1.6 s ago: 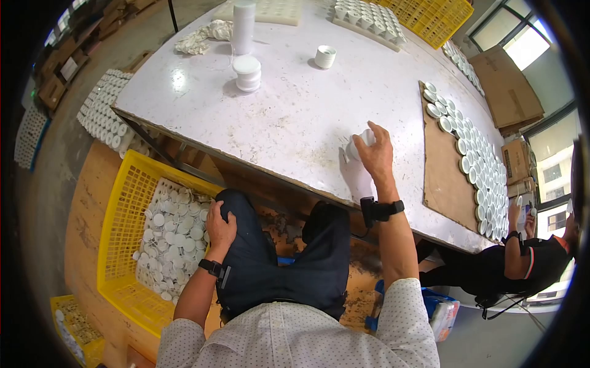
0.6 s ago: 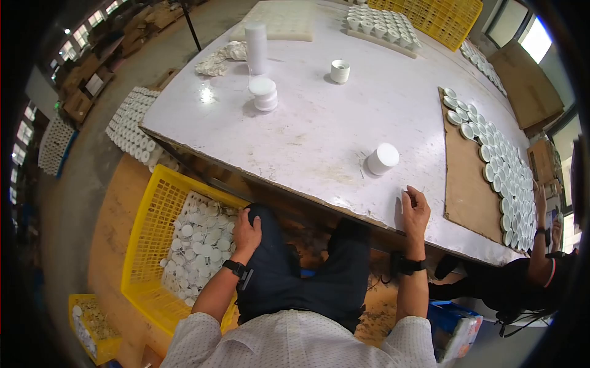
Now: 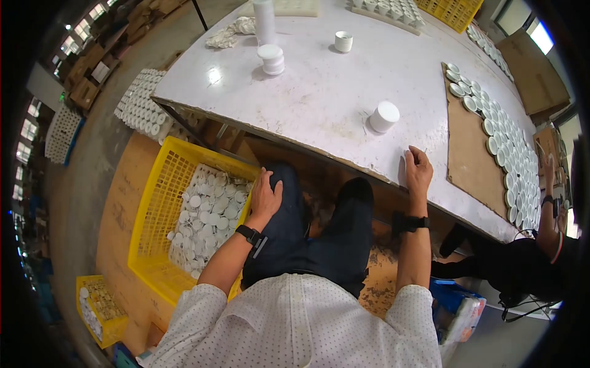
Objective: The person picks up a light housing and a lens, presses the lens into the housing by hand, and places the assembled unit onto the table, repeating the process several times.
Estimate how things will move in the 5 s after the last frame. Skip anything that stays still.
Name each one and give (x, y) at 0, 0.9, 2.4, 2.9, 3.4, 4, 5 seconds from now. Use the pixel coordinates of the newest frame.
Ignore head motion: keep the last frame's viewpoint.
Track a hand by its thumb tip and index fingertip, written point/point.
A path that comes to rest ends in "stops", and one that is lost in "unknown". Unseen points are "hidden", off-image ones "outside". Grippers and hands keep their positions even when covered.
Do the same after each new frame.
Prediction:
left hand: (279, 183)/(269, 171) (282, 188)/(272, 176) (301, 196)/(303, 202) unknown

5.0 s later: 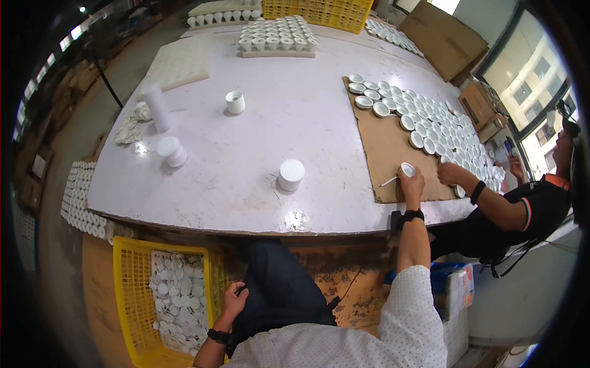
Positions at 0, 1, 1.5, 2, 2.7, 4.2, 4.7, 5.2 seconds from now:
white round light housing with wire: (407, 170) (250, 270) (244, 278) (245, 272) (247, 267) (239, 270) (238, 277) (189, 297)
white round lens: hidden (293, 169) (298, 167) (299, 191) (281, 224) (239, 269) (237, 276) (189, 296)
left hand: (247, 290)/(244, 284) (258, 287)/(245, 257) (251, 294)/(240, 265) (252, 289)/(243, 260) (256, 283)/(243, 252) (236, 272)/(230, 257) (233, 278)/(231, 264) (194, 300)/(185, 290)
right hand: (399, 173)/(415, 167) (303, 174)/(313, 163) (303, 159)/(309, 168) (306, 192)/(307, 195) (289, 225)/(286, 233) (243, 271)/(251, 262) (240, 278)/(251, 273) (264, 255)/(266, 255)

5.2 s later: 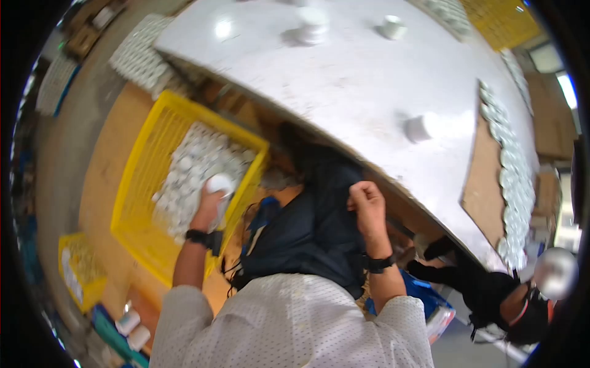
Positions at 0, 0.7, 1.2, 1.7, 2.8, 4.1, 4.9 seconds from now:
white round light housing with wire: hidden hidden hidden hidden (495, 215) (431, 200) (384, 221)
white round lens: (431, 126) (431, 125) (436, 125) (452, 143) (483, 197) (454, 204) (420, 231)
left hand: (224, 192)/(219, 177) (231, 206)/(228, 201) (243, 209)/(243, 204) (248, 209)/(249, 204) (254, 206)/(257, 202) (432, 215)/(444, 183) (384, 236)/(397, 202)
right hand: (353, 187)/(354, 189) (434, 125)/(439, 127) (441, 127)/(439, 133) (454, 148)/(452, 150) (486, 198)/(480, 200) (458, 201)/(452, 201) (419, 229)/(416, 226)

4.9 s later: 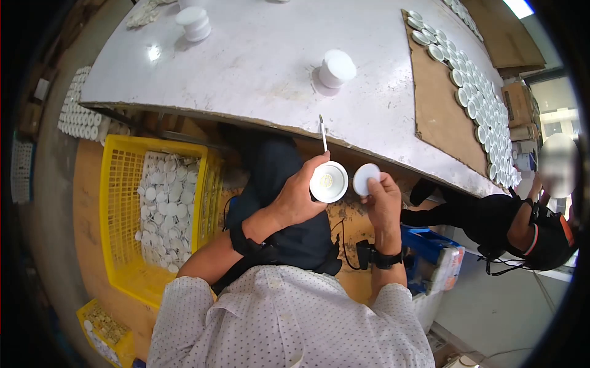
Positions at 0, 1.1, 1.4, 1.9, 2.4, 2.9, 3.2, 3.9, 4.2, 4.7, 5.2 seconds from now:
white round light housing with wire: (328, 181) (295, 182) (178, 178) hidden hidden hidden hidden hidden hidden hidden hidden
white round lens: (366, 179) (292, 180) (183, 179) hidden hidden hidden hidden hidden hidden hidden hidden
white round light housing with wire: hidden hidden hidden hidden hidden hidden hidden (466, 132) (457, 132) (424, 126) (390, 137)
white round lens: (340, 64) (340, 64) (340, 64) (344, 67) (346, 62) (363, 69) (352, 102) (442, 122) (461, 128) (426, 122) (394, 130)
left hand: (329, 198)/(326, 157) (287, 186)/(288, 159) (177, 173)/(176, 165) (174, 219)/(169, 214) (197, 205)/(197, 202) (197, 209)/(197, 206) (217, 191)/(218, 182) (270, 186)/(276, 183) (262, 189)/(267, 186) (355, 182)/(361, 161) (375, 154)/(374, 119)
right hand: (370, 178)/(367, 176) (293, 179)/(309, 182) (351, 110)/(356, 112) (352, 70)/(353, 83) (357, 64)/(357, 77) (371, 73)/(368, 77) (345, 106)/(347, 105) (395, 139)/(392, 143) (466, 126)/(461, 127) (430, 122)/(424, 122) (401, 126)/(393, 132)

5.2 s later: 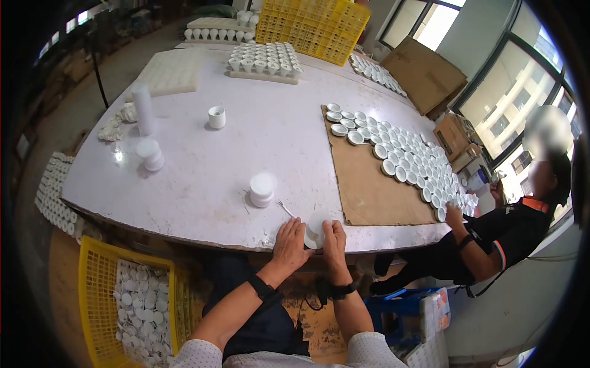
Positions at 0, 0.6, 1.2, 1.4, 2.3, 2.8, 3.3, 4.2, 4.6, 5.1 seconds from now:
white round light housing with wire: (313, 236) (315, 270) (247, 279) (226, 279) (217, 282) (221, 284) (221, 285) hidden hidden hidden
white round lens: (320, 227) (328, 258) (277, 251) (272, 250) (229, 279) (229, 282) (229, 283) hidden hidden hidden
left hand: (311, 250)/(303, 223) (320, 283)/(315, 246) (268, 292)/(253, 258) (251, 291)/(231, 261) (243, 291)/(226, 264) (234, 286)/(229, 267) (228, 278)/(230, 271) (134, 318)/(130, 314) (151, 319)/(151, 318) (170, 300)/(170, 296)
right hand: (327, 221)/(322, 228) (339, 247)/(333, 249) (292, 247)/(286, 245) (282, 249)/(279, 243) (238, 277)/(247, 273) (236, 279)/(248, 278) (233, 282)/(247, 280) (287, 242)/(288, 244) (351, 204)/(371, 196) (352, 191)/(370, 185)

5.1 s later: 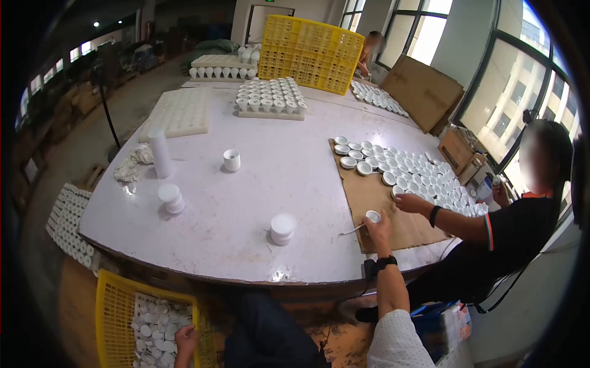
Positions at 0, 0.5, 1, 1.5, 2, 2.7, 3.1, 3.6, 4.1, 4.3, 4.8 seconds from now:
white round light housing with wire: (372, 218) (271, 315) (233, 322) (239, 332) (239, 333) (225, 317) (220, 320) (223, 323) (196, 315) (172, 326) hidden
white round lens: (283, 224) (283, 224) (283, 224) (284, 223) (297, 222) (262, 301) (244, 312) (245, 315) (200, 313) (174, 325) hidden
left hand: (194, 332)/(193, 328) (278, 323)/(260, 295) (256, 332)/(238, 310) (258, 339)/(244, 316) (259, 342)/(246, 318) (257, 324)/(241, 298) (250, 316)/(241, 301) (247, 319)/(241, 303) (195, 311)/(194, 305) (172, 324)/(170, 318) (154, 351)/(154, 351)
right hand: (364, 220)/(382, 212) (268, 322)/(270, 285) (291, 243)/(301, 231) (290, 220)/(295, 223) (302, 221)/(302, 229) (278, 301)/(270, 295) (265, 318)/(251, 313) (262, 326)/(250, 318) (271, 309)/(265, 300) (298, 287)/(295, 276) (343, 238)/(354, 223)

